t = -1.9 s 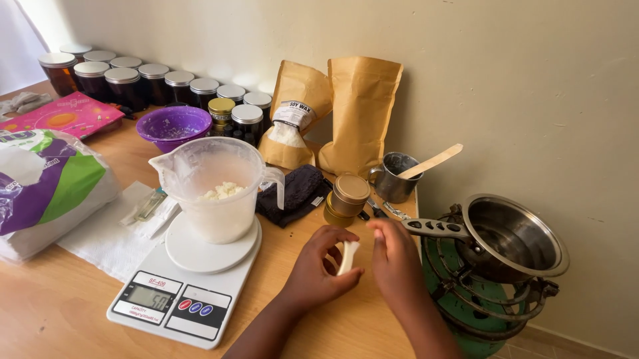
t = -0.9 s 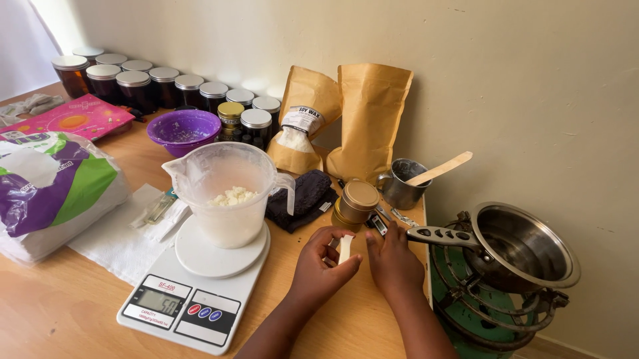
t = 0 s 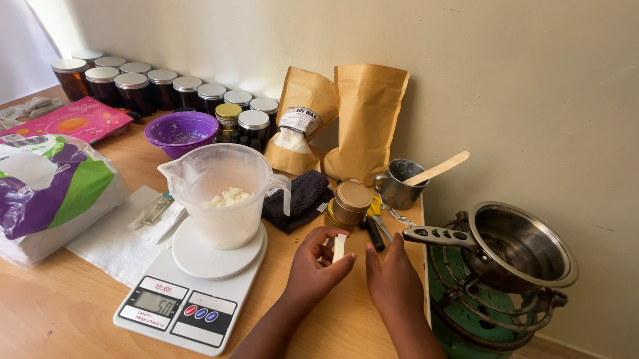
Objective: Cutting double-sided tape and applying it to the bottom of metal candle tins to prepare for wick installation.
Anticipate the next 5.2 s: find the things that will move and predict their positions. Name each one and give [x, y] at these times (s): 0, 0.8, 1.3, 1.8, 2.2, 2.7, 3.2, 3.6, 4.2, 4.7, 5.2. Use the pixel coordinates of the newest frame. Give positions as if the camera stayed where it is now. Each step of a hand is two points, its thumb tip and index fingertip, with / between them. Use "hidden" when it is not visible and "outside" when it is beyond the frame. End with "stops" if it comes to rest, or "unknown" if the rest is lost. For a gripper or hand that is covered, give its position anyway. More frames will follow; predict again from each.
white tape roll: [337, 249] [336, 248] [334, 242] [335, 246] [348, 260] [368, 250] [398, 273] [392, 271] [400, 283] stops
yellow-handled scissors: [378, 216] [385, 257] [379, 268] [387, 288] [405, 307] [417, 320] [438, 259] [424, 246] [421, 251] [427, 258] [431, 262]
left hand: [353, 255]/[348, 239] [357, 262]/[345, 230] [353, 248]/[340, 223] [356, 256]/[344, 227] [371, 280]/[355, 238] [393, 260]/[375, 223] [418, 280]/[407, 257] [414, 283]/[388, 226] [419, 294]/[417, 264] [429, 305]/[412, 267] [420, 287]/[410, 265]
right hand: [368, 244]/[395, 233] [407, 286]/[395, 272] [410, 288]/[391, 272] [396, 312]/[391, 277] [406, 338]/[410, 323] [438, 343]/[420, 310] [427, 284]/[436, 246] [414, 271]/[426, 242] [425, 279]/[423, 244] [432, 272]/[427, 246] [454, 274]/[441, 245]

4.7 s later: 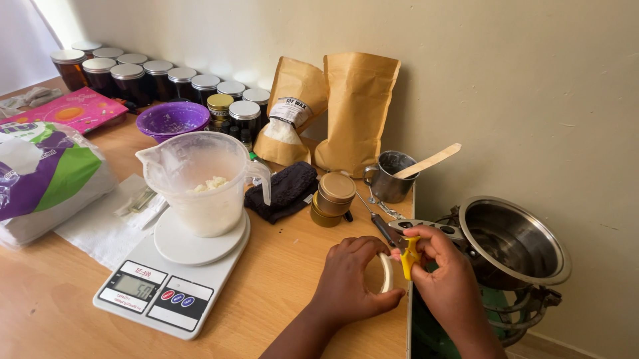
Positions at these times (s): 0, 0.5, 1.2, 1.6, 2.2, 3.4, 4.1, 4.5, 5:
white tape roll: [379, 273] [373, 272] [389, 287] [390, 284] [378, 301] [367, 264] [365, 289] [369, 293] [374, 300]
yellow-handled scissors: [403, 247] [405, 251] [417, 248] [416, 252] [414, 254] [427, 245] [391, 249] [387, 237] [383, 242]
left hand: [401, 294]/[389, 256] [393, 276]/[387, 255] [416, 318]/[415, 269] [420, 311]/[401, 267] [411, 275]/[410, 276] [369, 234]/[376, 239] [382, 244]/[385, 251] stops
right hand: [409, 262]/[404, 235] [429, 264]/[415, 235] [448, 270]/[433, 230] [454, 271]/[434, 231] [429, 280]/[424, 241] [404, 276]/[417, 242] [378, 268]/[389, 252] [373, 267]/[378, 249] [376, 274]/[379, 249]

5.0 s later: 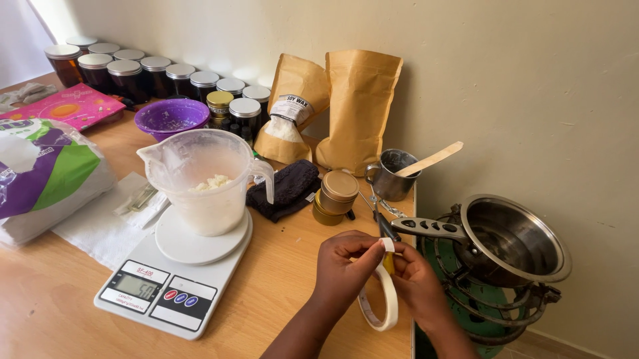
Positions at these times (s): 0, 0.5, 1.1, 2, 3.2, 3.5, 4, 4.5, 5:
white tape roll: [378, 298] [360, 294] [362, 299] [366, 307] [361, 307] [360, 307] [358, 309] [355, 304] [355, 304]
yellow-handled scissors: [385, 240] [442, 278] [433, 291] [416, 292] [415, 292] [415, 292] [414, 289] [401, 272] [385, 282]
cut strip of tape: hidden hidden hidden hidden hidden hidden hidden [331, 226] [312, 217]
left hand: [387, 243]/[388, 250] [377, 237]/[376, 249] [380, 238]/[382, 246] [391, 247]/[390, 256] [389, 245]/[387, 256] [387, 245]/[384, 258] [382, 240]/[384, 249] [318, 220]/[338, 230] [315, 225]/[322, 223]
right hand: [378, 272]/[381, 247] [447, 317]/[431, 267] [445, 335]/[431, 295] [424, 329]/[415, 297] [426, 326]/[415, 294] [425, 325]/[414, 294] [422, 323]/[414, 292] [398, 297]/[409, 279] [400, 296]/[397, 276]

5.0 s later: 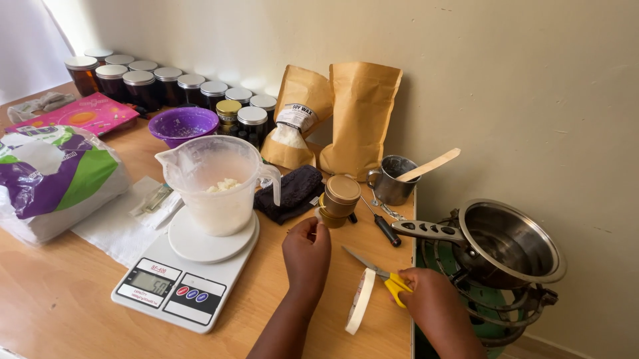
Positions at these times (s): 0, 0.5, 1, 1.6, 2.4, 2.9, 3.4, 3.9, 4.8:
white tape roll: [359, 301] [359, 301] [359, 301] [359, 301] [359, 301] [375, 275] [377, 261] [377, 261] [361, 243]
cut strip of tape: [318, 215] [323, 217] [325, 238] [309, 248] [297, 247] stops
left hand: [320, 225]/[327, 224] [321, 221]/[324, 220] [316, 241]/[313, 247] [299, 240]/[278, 233] [347, 235]/[350, 236] [386, 308]/[392, 228] [390, 290]/[392, 231] [389, 287]/[391, 231] [379, 262]/[362, 215]
right hand: [401, 294]/[399, 275] [409, 293]/[396, 270] [392, 295]/[390, 273] [388, 294]/[389, 273] [386, 276]/[380, 257] [390, 266]/[386, 247] [402, 260]/[396, 256] [398, 267]/[396, 268] [405, 264]/[411, 255]

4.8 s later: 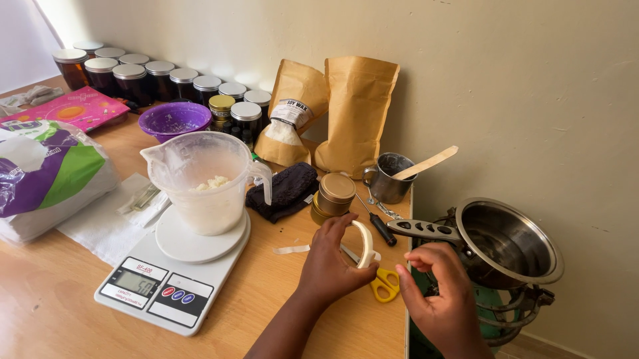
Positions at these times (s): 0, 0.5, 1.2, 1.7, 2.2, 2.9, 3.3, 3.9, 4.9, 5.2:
white tape roll: [355, 245] [365, 261] [341, 285] [321, 290] [321, 290] [321, 290] [321, 290] [321, 290] [325, 295] [291, 235]
bronze metal candle tin: [335, 199] [335, 199] [335, 199] [335, 198] [375, 264] [377, 277] [336, 226] [332, 221] [376, 249] [365, 252]
bronze tin lid: [338, 185] [338, 185] [338, 185] [338, 185] [392, 256] [388, 250] [380, 264] [361, 248] [351, 240] [351, 240]
left hand: [375, 264]/[358, 216] [390, 297]/[369, 231] [327, 229]/[309, 211] [348, 211]/[314, 171] [378, 290]/[382, 244] [372, 279]/[371, 294] [350, 242]/[341, 217] [341, 226]/[330, 219] [323, 270]/[328, 268] [310, 219]/[309, 210]
right hand: [401, 268]/[407, 258] [399, 262]/[388, 251] [363, 288]/[368, 256] [354, 297]/[358, 268] [379, 263]/[387, 237] [402, 259]/[378, 242] [400, 247]/[388, 251] [368, 260]/[375, 240] [376, 269]/[390, 231] [369, 267]/[382, 234]

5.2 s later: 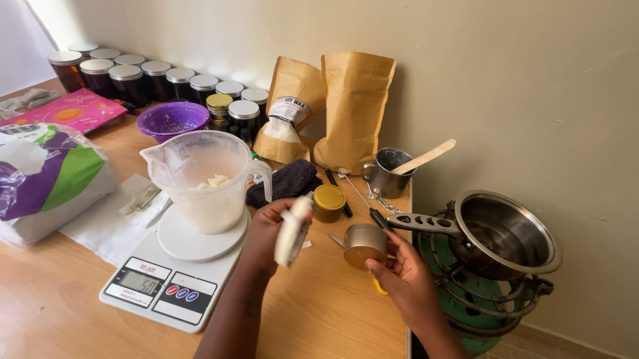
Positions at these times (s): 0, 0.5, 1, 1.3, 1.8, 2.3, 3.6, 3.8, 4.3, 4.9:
white tape roll: [293, 231] [304, 237] [342, 319] [342, 319] [342, 319] [342, 319] [342, 319] [342, 319] [342, 319] hidden
bronze metal candle tin: [365, 246] [367, 244] [377, 238] [372, 240] [345, 229] [311, 205] [349, 250] [357, 251] [403, 230] [353, 248]
white paper tissue: [137, 202] [137, 202] [137, 202] [137, 202] [137, 202] [137, 202] [145, 177] [136, 171] [313, 208] [368, 221]
left hand: [311, 215]/[310, 207] [323, 230]/[324, 229] [297, 219]/[296, 209] [331, 215]/[338, 217] [342, 234]/[342, 211] [309, 204]/[309, 200] [133, 172]/[129, 189] [112, 160]/[115, 166] [297, 197]/[294, 183] [335, 227]/[353, 227]
right hand: [370, 262]/[382, 229] [372, 262]/[384, 235] [383, 258]/[396, 233] [375, 260]/[389, 238] [367, 258]/[374, 206] [326, 182]/[323, 172] [367, 256]/[366, 240] [376, 257]/[372, 243] [411, 262]/[446, 218] [336, 267]/[376, 226]

